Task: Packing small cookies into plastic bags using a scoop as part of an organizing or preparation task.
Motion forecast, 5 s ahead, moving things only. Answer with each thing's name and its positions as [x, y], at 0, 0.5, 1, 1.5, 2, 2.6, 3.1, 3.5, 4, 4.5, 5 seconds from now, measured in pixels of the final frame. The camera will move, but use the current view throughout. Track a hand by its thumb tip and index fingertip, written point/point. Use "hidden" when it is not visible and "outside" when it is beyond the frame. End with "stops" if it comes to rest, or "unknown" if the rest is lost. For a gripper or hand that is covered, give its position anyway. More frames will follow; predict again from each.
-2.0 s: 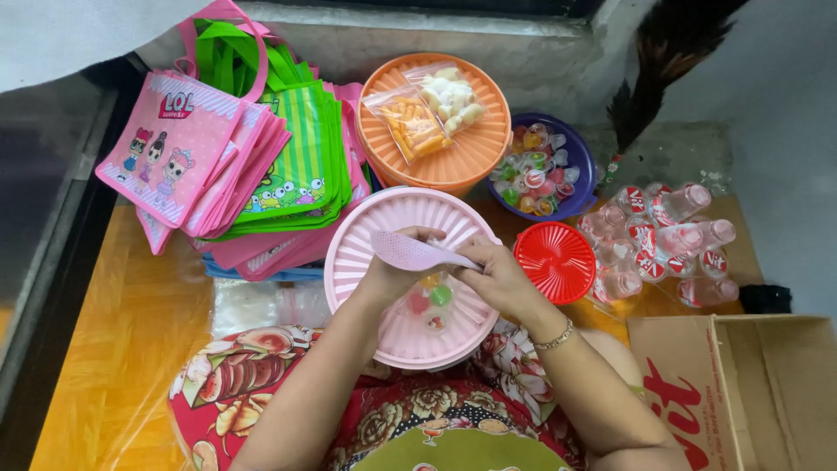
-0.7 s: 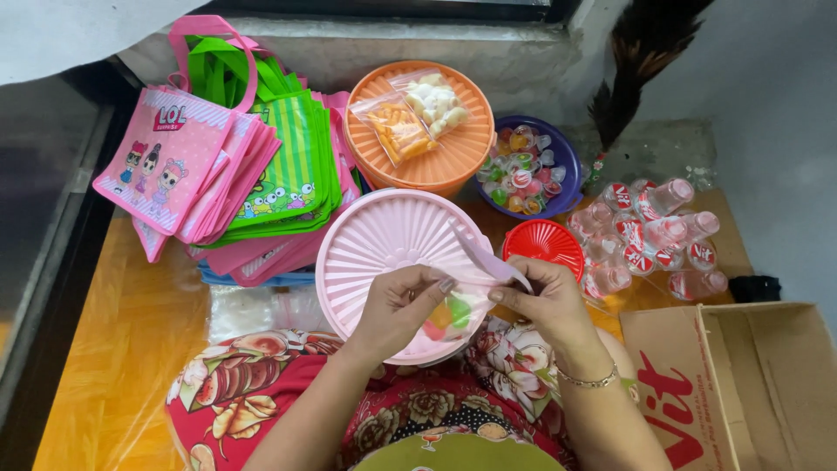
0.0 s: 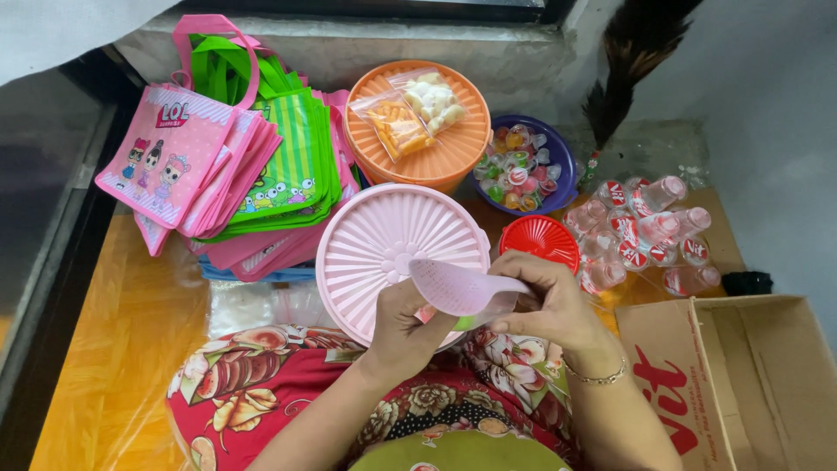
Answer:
pale pink perforated scoop: [466, 288] [464, 290] [495, 292] [496, 274] [490, 278] [526, 247] [522, 235] [482, 255] [512, 211] [482, 221] [495, 213]
clear bag of colorful jelly cups: [458, 319] [464, 328] [465, 322] [470, 316] [475, 304] [485, 292] [473, 294] [469, 303] [475, 299] [481, 301] [453, 244]
left hand: [465, 302]/[470, 305] [461, 302]/[462, 298] [475, 297]/[473, 291] [478, 300]/[474, 291] [468, 301]/[464, 294] [455, 293]/[444, 297] [463, 276]/[463, 275] [468, 275]/[466, 276] [444, 255]/[452, 268] [475, 269]/[472, 266] [414, 214]/[415, 225]
right hand: [485, 330]/[485, 293] [477, 302]/[475, 292] [488, 300]/[495, 304] [487, 292]/[498, 298] [491, 293]/[491, 293] [504, 276]/[510, 277] [496, 264]/[499, 265] [476, 274]/[486, 282] [498, 241]/[499, 250] [482, 244]/[483, 258] [493, 249]/[489, 254]

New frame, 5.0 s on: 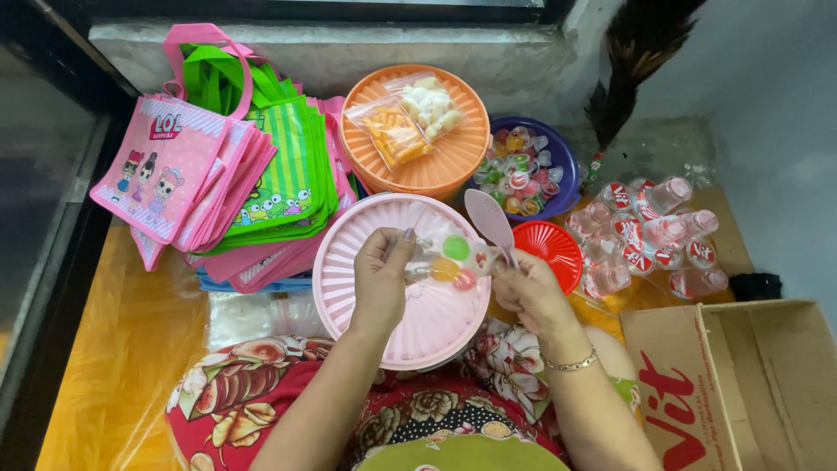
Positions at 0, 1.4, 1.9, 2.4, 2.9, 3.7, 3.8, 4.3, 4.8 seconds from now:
pale pink perforated scoop: [494, 225] [472, 123] [451, 223] [452, 242] [442, 249] [440, 249] [442, 249] [470, 262] [470, 294]
clear bag of colorful jelly cups: [451, 260] [425, 158] [418, 159] stops
empty clear zip bag: hidden hidden hidden hidden hidden hidden hidden [267, 323] [425, 342]
left hand: [411, 229]/[413, 239] [387, 151]/[370, 138] [243, 234]/[263, 248] [290, 305]/[275, 305] [321, 311]/[303, 295] [309, 300]/[309, 303] [300, 298]/[295, 298] [244, 293]/[237, 281] [423, 269]/[426, 252]
right hand: [493, 263]/[489, 267] [478, 158]/[479, 155] [489, 252]/[485, 246] [473, 280]/[482, 272] [473, 282]/[479, 274] [473, 281]/[478, 273] [474, 281]/[479, 273] [475, 290]/[490, 288] [433, 316]/[443, 306]

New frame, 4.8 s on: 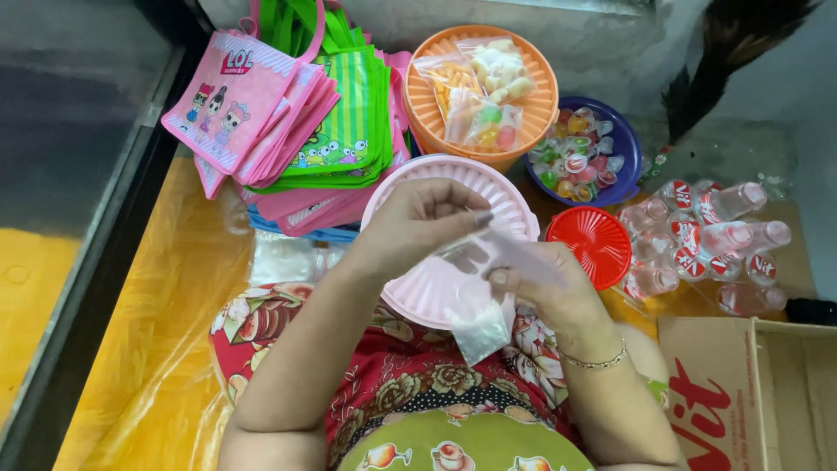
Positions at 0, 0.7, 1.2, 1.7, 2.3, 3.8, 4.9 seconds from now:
pale pink perforated scoop: [526, 259] [532, 257] [530, 231] [536, 216] [518, 271] [487, 320] [497, 322]
empty clear zip bag: [475, 298] [484, 309] [478, 295] [497, 273] [492, 296] [515, 281] [511, 289]
left hand: [487, 223]/[490, 209] [487, 280]/[498, 276] [488, 268]/[489, 281] [503, 306]/[505, 230] [497, 283]/[507, 286] [531, 326]/[555, 303] [515, 335]/[517, 274]
right hand: [485, 276]/[495, 268] [524, 264]/[514, 253] [501, 263]/[514, 258] [500, 269]/[517, 265] [540, 286]/[539, 275] [536, 293]/[539, 286] [516, 309]/[521, 285]

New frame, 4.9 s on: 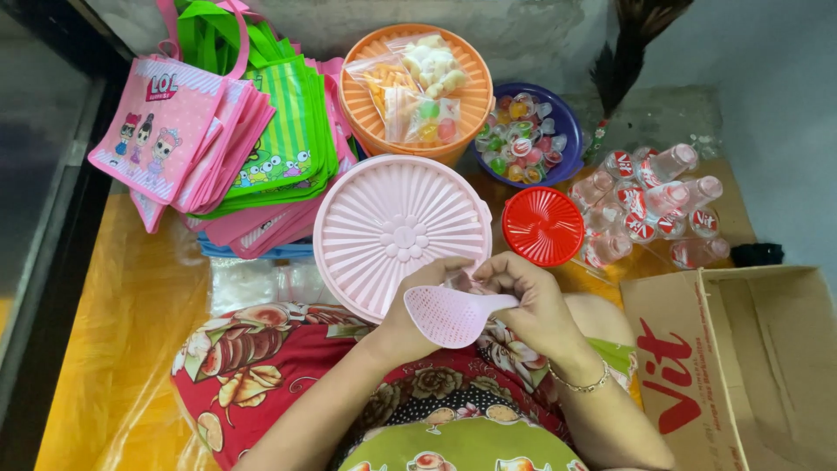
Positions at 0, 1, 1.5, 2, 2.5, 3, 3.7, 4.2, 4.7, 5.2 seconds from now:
pale pink perforated scoop: [456, 313] [504, 203] [502, 201] [517, 211] [452, 209] [447, 230] [580, 233] [559, 227] [568, 237] [574, 252]
empty clear zip bag: [466, 277] [418, 295] [431, 304] [420, 307] [421, 305] [408, 301] [450, 308] [449, 310] stops
red round ribbed lid: [543, 226] [536, 221] [535, 224] [536, 243] [485, 212] [459, 219] [439, 228] stops
left hand: [475, 323]/[469, 262] [442, 310]/[432, 279] [455, 323]/[445, 291] [449, 325]/[436, 291] [450, 324]/[435, 287] [440, 317]/[423, 283] [475, 333]/[461, 295] [477, 332]/[461, 296] [467, 334]/[458, 299] [475, 343]/[466, 305]
right hand: [473, 297]/[474, 273] [498, 228]/[558, 187] [497, 245]/[551, 196] [518, 261]/[541, 211] [466, 263]/[497, 166] [469, 259]/[489, 176] [614, 268]/[609, 258] [595, 249]/[585, 246] [600, 263]/[598, 274] [600, 264]/[596, 268]

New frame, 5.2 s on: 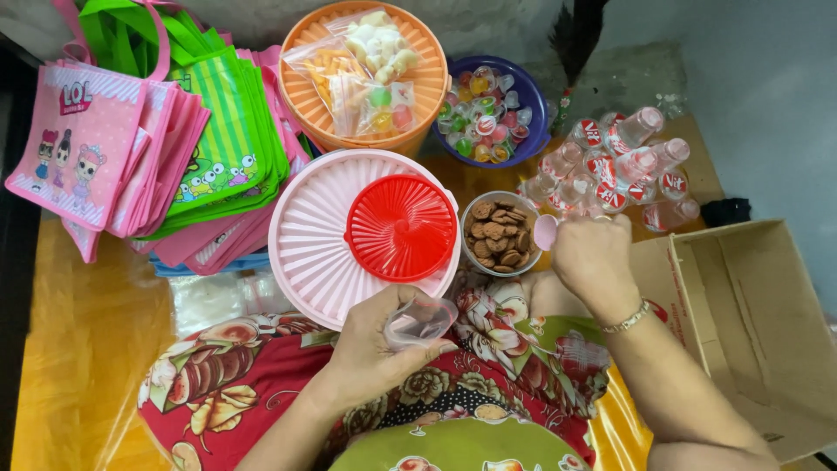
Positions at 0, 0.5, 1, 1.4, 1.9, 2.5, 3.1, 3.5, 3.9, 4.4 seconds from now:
pale pink perforated scoop: [548, 232] [536, 237] [543, 233] [552, 237] [556, 238] [553, 236] [571, 244] [494, 273] [524, 305] [528, 269]
empty clear zip bag: [418, 322] [402, 326] [404, 325] [409, 324] [397, 328] [426, 318] [461, 303] [455, 305] [452, 289] [438, 287]
small round brown cookie: hidden hidden hidden hidden hidden [530, 243] [524, 250] [452, 293] hidden hidden
left hand: [447, 349]/[435, 308] [432, 349]/[419, 312] [433, 348]/[420, 312] [434, 347]/[424, 312] [427, 348]/[416, 315] [456, 346]/[443, 303] [486, 334]/[464, 293] [473, 319]/[445, 282] [473, 305]/[435, 267] [439, 316]/[442, 283]
right hand: [574, 242]/[571, 246] [559, 220]/[559, 231] [563, 223]/[575, 236] [579, 236]/[579, 239] [505, 228]/[550, 252] [544, 238]/[562, 243] [548, 256]/[578, 222] [470, 287]/[537, 287] [472, 337]/[485, 284] [480, 269]/[476, 262]

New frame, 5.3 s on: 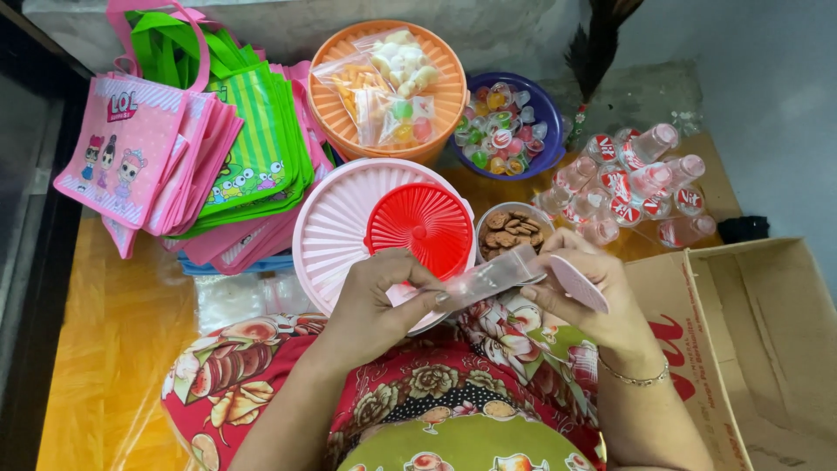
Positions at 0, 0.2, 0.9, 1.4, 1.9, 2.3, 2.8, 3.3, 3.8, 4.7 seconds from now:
pale pink perforated scoop: [575, 283] [571, 298] [488, 334] [557, 242] [535, 245] [529, 245] [521, 245] [546, 244] [545, 252] [554, 218]
empty clear zip bag: [479, 281] [478, 276] [454, 288] [414, 286] [407, 290] [413, 293] stops
left hand: [442, 298]/[443, 295] [435, 292]/[441, 274] [472, 307]/[449, 269] [433, 302]/[413, 260] [426, 309]/[406, 267] [427, 311]/[414, 274] [434, 314]/[420, 276] [432, 312]/[417, 275] stops
right hand: [519, 290]/[521, 275] [520, 289]/[523, 284] [462, 325]/[460, 306] [570, 241]/[572, 258] [555, 257]/[546, 241] [515, 274]/[538, 243] [505, 270]/[537, 252] [549, 245]/[566, 243] [565, 246]/[553, 248] [571, 222]/[569, 214]

